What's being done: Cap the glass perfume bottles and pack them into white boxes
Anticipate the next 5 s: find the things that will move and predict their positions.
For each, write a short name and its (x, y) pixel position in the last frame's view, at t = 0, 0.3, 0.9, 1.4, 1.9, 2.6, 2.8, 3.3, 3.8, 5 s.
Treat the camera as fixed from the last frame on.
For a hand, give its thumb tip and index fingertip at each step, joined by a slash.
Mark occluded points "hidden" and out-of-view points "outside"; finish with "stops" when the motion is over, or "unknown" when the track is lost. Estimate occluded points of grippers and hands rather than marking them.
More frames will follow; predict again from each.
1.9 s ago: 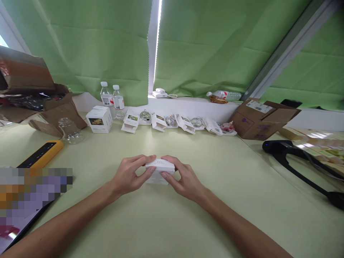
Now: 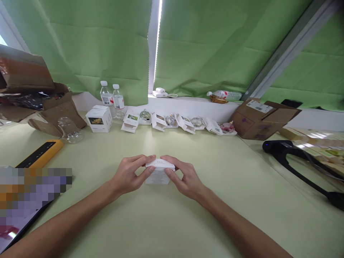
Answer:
white perfume box with red flower picture: (159, 171) (159, 171) (159, 171) (159, 171) (159, 171) (159, 171) (159, 170) (158, 167) (156, 167) (97, 123)
left hand: (151, 168)/(156, 160) (152, 170)/(156, 161) (148, 167)/(156, 160) (150, 168)/(157, 159) (150, 169)/(156, 159) (150, 168)/(155, 159) (149, 168)/(154, 162) (157, 183)/(160, 158) (154, 178)/(163, 160) (113, 136)/(100, 123)
right hand: (168, 171)/(161, 160) (168, 171)/(162, 159) (169, 170)/(162, 159) (169, 169)/(162, 158) (169, 169)/(162, 158) (168, 169)/(165, 153) (168, 167)/(165, 157) (170, 164)/(165, 169) (167, 168)/(160, 162) (161, 176)/(157, 169)

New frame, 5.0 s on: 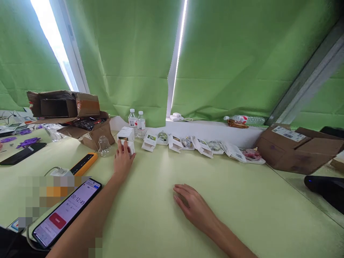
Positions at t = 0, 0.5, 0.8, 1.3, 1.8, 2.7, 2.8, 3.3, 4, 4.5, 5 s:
white perfume box with red flower picture, open flaps: (234, 151) (234, 151) (234, 151) (234, 151) (234, 151) (234, 151) (234, 151) (234, 151) (234, 152) (237, 158) (239, 169)
round pink glass perfume bottle: (252, 153) (252, 153) (252, 153) (252, 153) (252, 153) (252, 153) (252, 153) (252, 153) (252, 154) (257, 162) (264, 175)
white cardboard box insert: (254, 161) (254, 161) (254, 161) (254, 161) (254, 161) (254, 161) (254, 161) (253, 161) (249, 161) (256, 171) (259, 185)
left hand: (135, 154)/(127, 142) (130, 150)/(121, 138) (131, 148)/(120, 137) (147, 159)/(145, 147) (145, 161)/(146, 156) (147, 167)/(143, 160) stops
right hand: (177, 198)/(173, 190) (178, 199)/(173, 192) (178, 199)/(172, 193) (179, 202)/(175, 201) (180, 204)/(177, 203) (235, 172)/(239, 169) (237, 170)/(240, 166) (239, 165)/(243, 161) (241, 168)/(244, 165) (245, 178)/(249, 174) (254, 193)/(253, 193)

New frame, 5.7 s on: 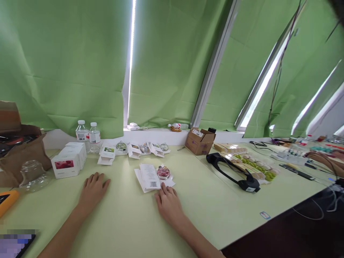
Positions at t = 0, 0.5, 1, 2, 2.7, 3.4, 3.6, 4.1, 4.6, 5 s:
white perfume box with red flower picture, open flaps: (149, 177) (130, 179) (130, 180) (131, 179) (136, 181) (136, 184) (132, 184) (129, 180) (127, 178) (130, 177)
round pink glass perfume bottle: (163, 173) (146, 176) (145, 175) (146, 174) (150, 170) (158, 166) stops
white cardboard box insert: (162, 183) (144, 186) (145, 184) (145, 184) (148, 184) (148, 184) (145, 183) (143, 179) (142, 177) (128, 171)
left hand: (108, 183)/(105, 178) (112, 175)/(112, 175) (122, 180)/(123, 181) (127, 180)/(130, 177) (131, 182)/(134, 180) (128, 184)/(130, 182) (123, 182)/(125, 179) (118, 180)/(117, 172) (117, 176)/(115, 174) (126, 182)/(125, 176)
right hand: (157, 195)/(159, 189) (135, 204)/(139, 192) (149, 178)/(150, 163) (143, 181)/(143, 171) (147, 173)/(147, 170) (156, 169)/(157, 165) (157, 169)/(159, 162) (157, 169)/(162, 158) (158, 166)/(156, 157) (139, 189)/(136, 178)

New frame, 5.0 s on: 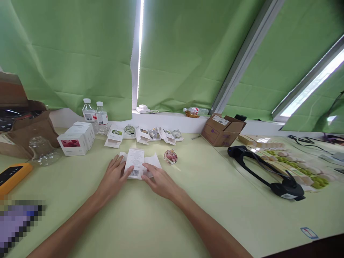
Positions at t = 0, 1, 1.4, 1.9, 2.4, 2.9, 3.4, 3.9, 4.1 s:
white perfume box with red flower picture, open flaps: (135, 163) (143, 163) (147, 166) (145, 167) (144, 170) (146, 172) (146, 174) (148, 171) (148, 170)
left hand: (131, 168)/(131, 161) (142, 178)/(141, 160) (144, 181)/(137, 158) (138, 170)/(140, 162) (140, 173)/(144, 168) (141, 175)/(143, 175) (142, 177)/(140, 177) (143, 177)/(145, 173) (143, 176)/(146, 171)
right hand: (144, 178)/(141, 165) (147, 168)/(145, 155) (148, 171)/(142, 165) (149, 166)/(146, 166) (150, 169)/(147, 172) (150, 174)/(147, 178) (151, 178)/(150, 183) (152, 172)/(150, 179) (153, 172)/(150, 178)

